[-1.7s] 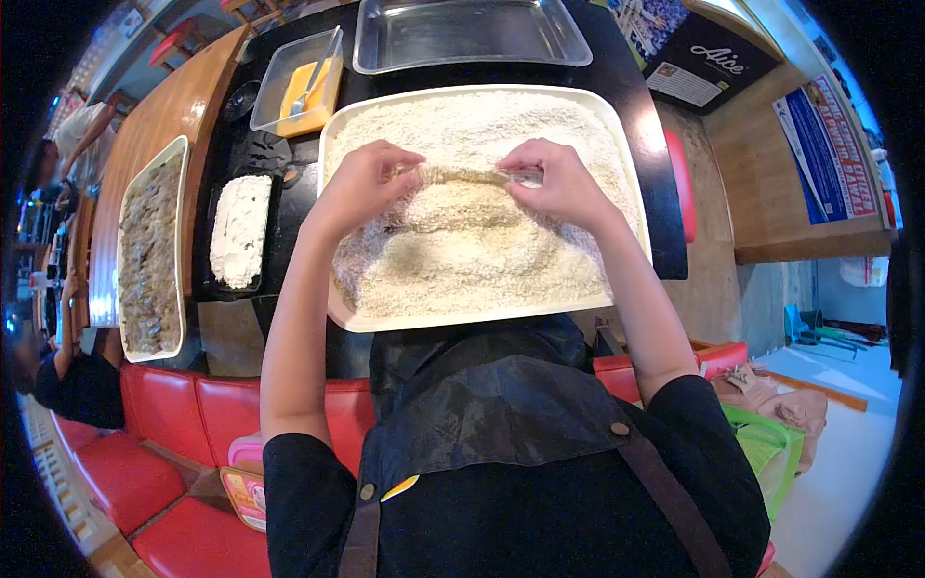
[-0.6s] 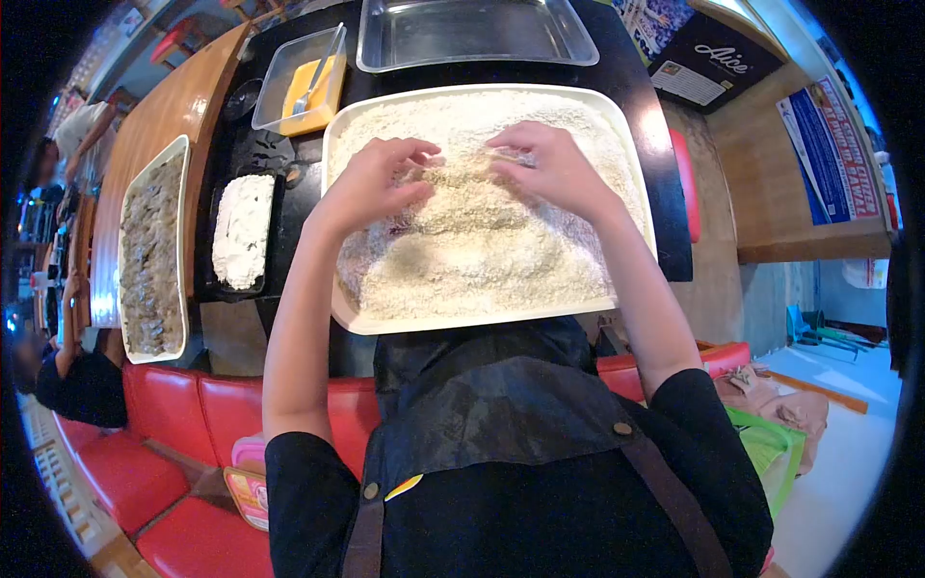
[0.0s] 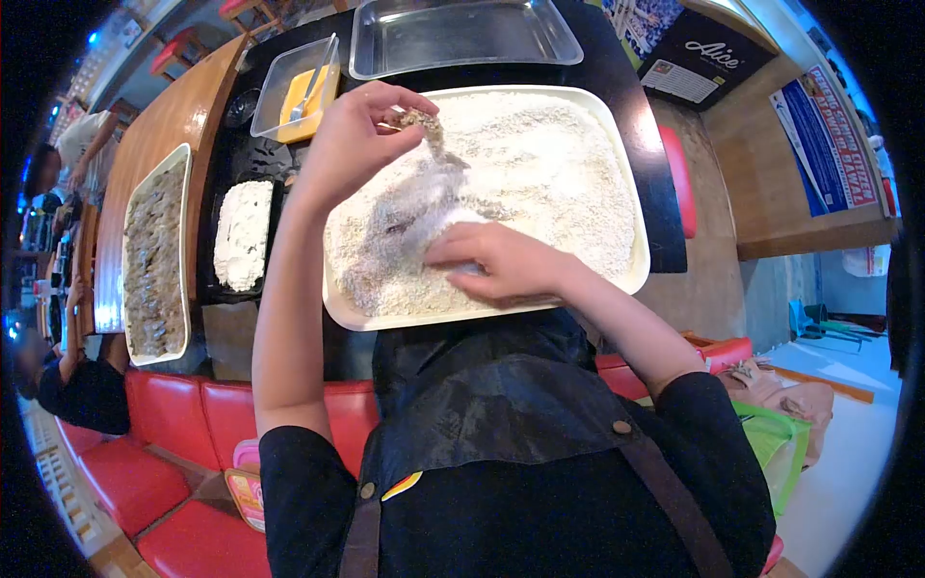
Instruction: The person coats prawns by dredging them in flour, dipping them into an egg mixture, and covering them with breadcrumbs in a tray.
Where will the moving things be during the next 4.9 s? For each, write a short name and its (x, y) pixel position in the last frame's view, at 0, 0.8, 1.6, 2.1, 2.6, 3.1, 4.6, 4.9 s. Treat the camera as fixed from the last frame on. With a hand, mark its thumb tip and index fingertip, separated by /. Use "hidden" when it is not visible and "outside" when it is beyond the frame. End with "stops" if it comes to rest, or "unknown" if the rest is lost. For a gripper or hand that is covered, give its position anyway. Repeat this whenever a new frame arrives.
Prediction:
breadcrumb-coated prawn: (431, 133) (504, 196) (482, 203) (470, 219) (484, 223) (494, 221) (481, 223) (477, 224)
left hand: (419, 129)/(428, 111) (490, 207)/(502, 186) (470, 228)/(466, 197) (437, 236)/(442, 218) (458, 231)/(456, 219) (480, 228)/(485, 214) (474, 229)/(477, 215) (452, 234)/(454, 215)
right hand: (455, 279)/(428, 261) (551, 165)/(535, 155) (513, 216)/(494, 191) (508, 225)/(496, 211) (515, 228)/(506, 209) (506, 226)/(509, 216) (489, 225)/(487, 213) (503, 227)/(495, 209)

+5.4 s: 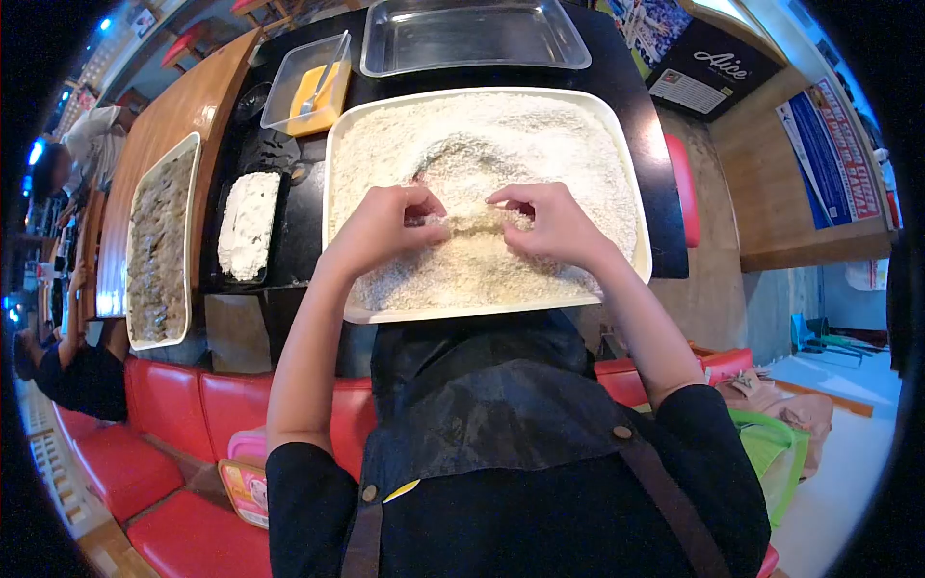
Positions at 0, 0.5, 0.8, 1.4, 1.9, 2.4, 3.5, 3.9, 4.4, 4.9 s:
breadcrumb-coated prawn: (474, 221) (470, 219) (478, 222) (495, 215) (502, 222) (505, 221) (468, 215) (442, 223) (427, 215) (453, 216)
left hand: (438, 238)/(440, 214) (442, 224)/(446, 205) (466, 227)/(471, 214) (477, 217)/(482, 199) (490, 225)/(494, 212) (502, 227)/(506, 215) (456, 226)/(461, 206) (430, 225)/(433, 213) (402, 222)/(404, 210) (435, 224)/(437, 207)
right hand: (501, 234)/(495, 208) (496, 219)/(495, 204) (488, 227)/(489, 219) (514, 229)/(506, 204) (515, 231)/(512, 213) (518, 227)/(519, 213) (484, 226)/(482, 208) (448, 231)/(453, 222) (447, 220)/(449, 209) (469, 225)/(464, 202)

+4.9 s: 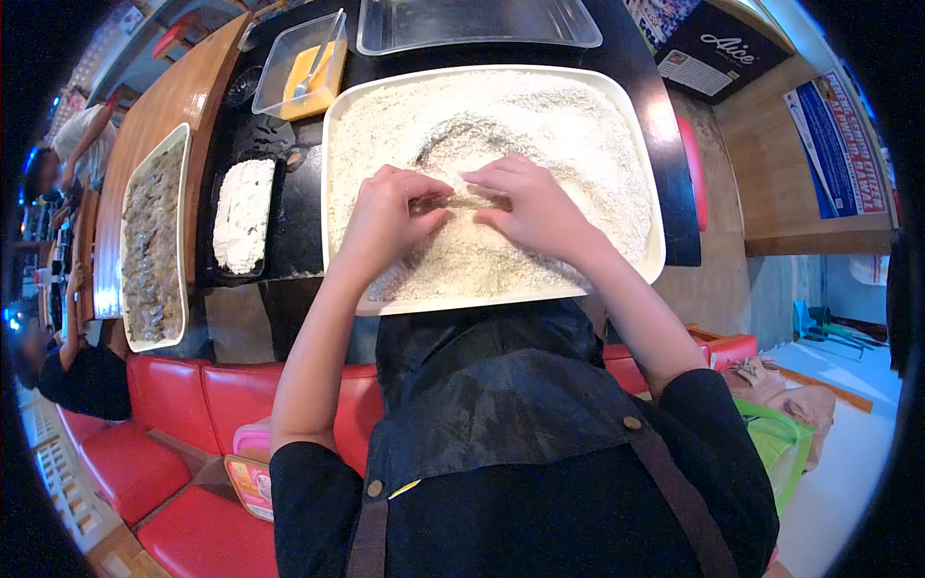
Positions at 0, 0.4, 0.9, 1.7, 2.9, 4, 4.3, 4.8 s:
breadcrumb-coated prawn: (461, 201) (476, 196) (485, 198) (506, 198) (490, 204) (507, 190) (501, 192) (472, 195)
left hand: (442, 209)/(444, 191) (429, 197)/(430, 186) (457, 213)/(463, 189) (488, 203)/(492, 188) (466, 217)/(467, 202) (483, 206)/(494, 175) (484, 214)/(493, 184) (454, 208)/(466, 187)
right hand: (478, 210)/(473, 186) (516, 205)/(506, 178) (512, 212)/(505, 191) (531, 209)/(516, 185) (513, 211)/(511, 197) (523, 202)/(516, 179) (517, 205)/(511, 185) (487, 206)/(485, 192)

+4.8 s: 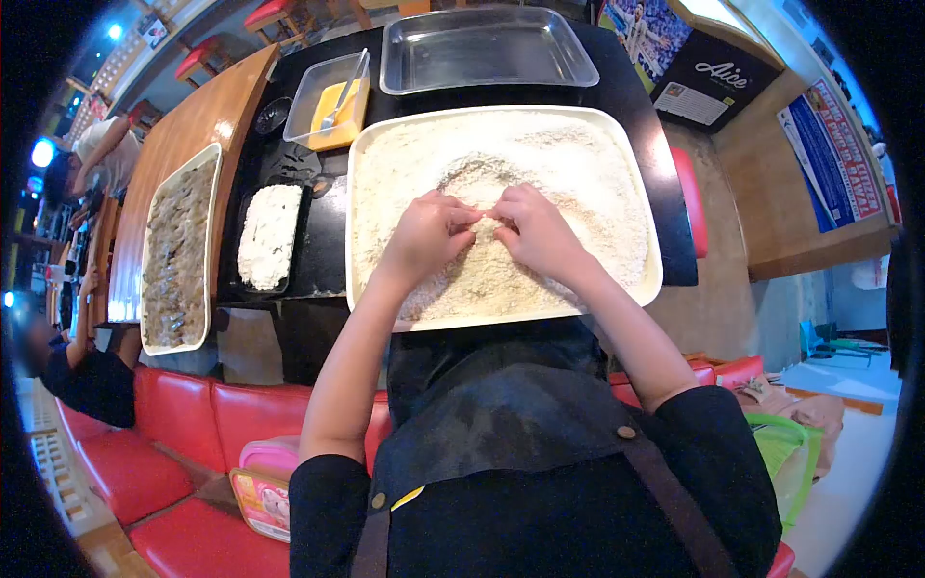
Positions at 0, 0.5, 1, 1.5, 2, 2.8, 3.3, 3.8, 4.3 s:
breadcrumb-coated prawn: (484, 224) (471, 226) (514, 226) (534, 224) (497, 225) (507, 226) (498, 237) (505, 233) (521, 236)
left hand: (467, 236)/(479, 217) (456, 236)/(464, 214) (503, 237)/(504, 221) (524, 236)/(526, 219) (481, 238)/(486, 217) (491, 234)/(496, 221) (475, 256)/(484, 224) (484, 243)/(491, 223) (508, 248)/(514, 230)
right hand: (497, 234)/(495, 222) (480, 235)/(481, 221) (520, 241)/(513, 216) (542, 234)/(538, 218) (511, 232)/(509, 222) (521, 234)/(517, 218) (524, 242)/(505, 217) (527, 235)/(521, 219) (536, 243)/(532, 226)

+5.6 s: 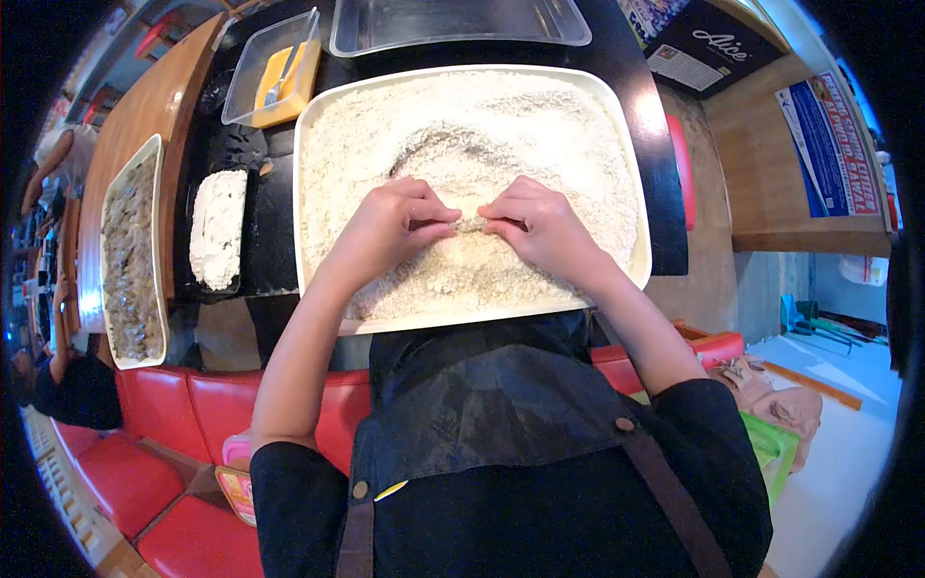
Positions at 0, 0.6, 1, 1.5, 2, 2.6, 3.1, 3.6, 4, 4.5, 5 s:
breadcrumb-coated prawn: (470, 223) (421, 227) (401, 230) (451, 221) (455, 222) (474, 227) (482, 220) (497, 229) (503, 226) (511, 228) (505, 221)
left hand: (447, 241)/(453, 215) (403, 231)/(407, 217) (379, 234)/(381, 223) (400, 235)/(397, 213) (412, 232)/(418, 215) (467, 236)/(468, 219) (461, 216)/(464, 203) (481, 235)/(484, 221) (492, 234)/(496, 217) (494, 237)/(498, 217) (494, 223)/(498, 206)
right hand: (491, 232)/(483, 212) (427, 231)/(432, 223) (417, 241)/(413, 225) (510, 231)/(499, 207) (493, 235)/(486, 213) (485, 242)/(484, 221) (504, 230)/(496, 202) (510, 237)/(504, 213) (516, 235)/(509, 214) (522, 234)/(518, 214) (518, 229)/(518, 211)

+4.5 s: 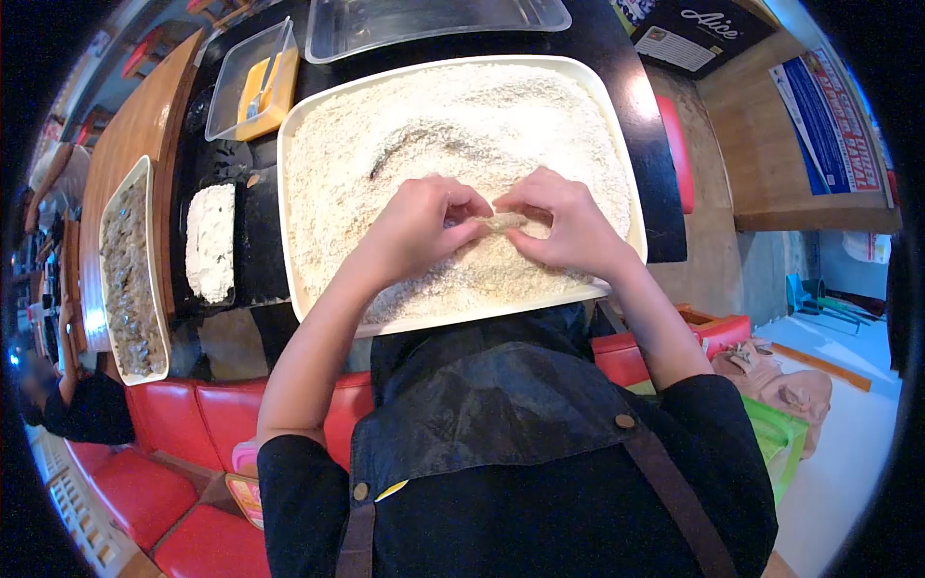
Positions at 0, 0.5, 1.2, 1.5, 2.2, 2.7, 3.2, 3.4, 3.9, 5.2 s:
breadcrumb-coated prawn: (496, 223) (489, 216) (405, 133) (517, 88) (422, 194) (406, 206) (397, 217) (406, 214) (418, 214) (460, 203)
left hand: (479, 233)/(482, 213) (478, 219)/(481, 201) (393, 123)/(389, 112) (517, 61)/(508, 47) (363, 234)/(362, 222) (404, 233)/(402, 220) (380, 236)/(376, 231) (374, 229)/(375, 216) (400, 230)/(405, 212) (409, 209)/(416, 190)
right hand: (507, 228)/(502, 208) (503, 223)/(502, 205) (542, 158)/(538, 135) (601, 129)/(600, 111) (479, 187)/(467, 171) (422, 211)/(417, 197) (414, 233)/(413, 223) (446, 233)/(434, 211) (439, 236)/(431, 217) (504, 209)/(497, 173)

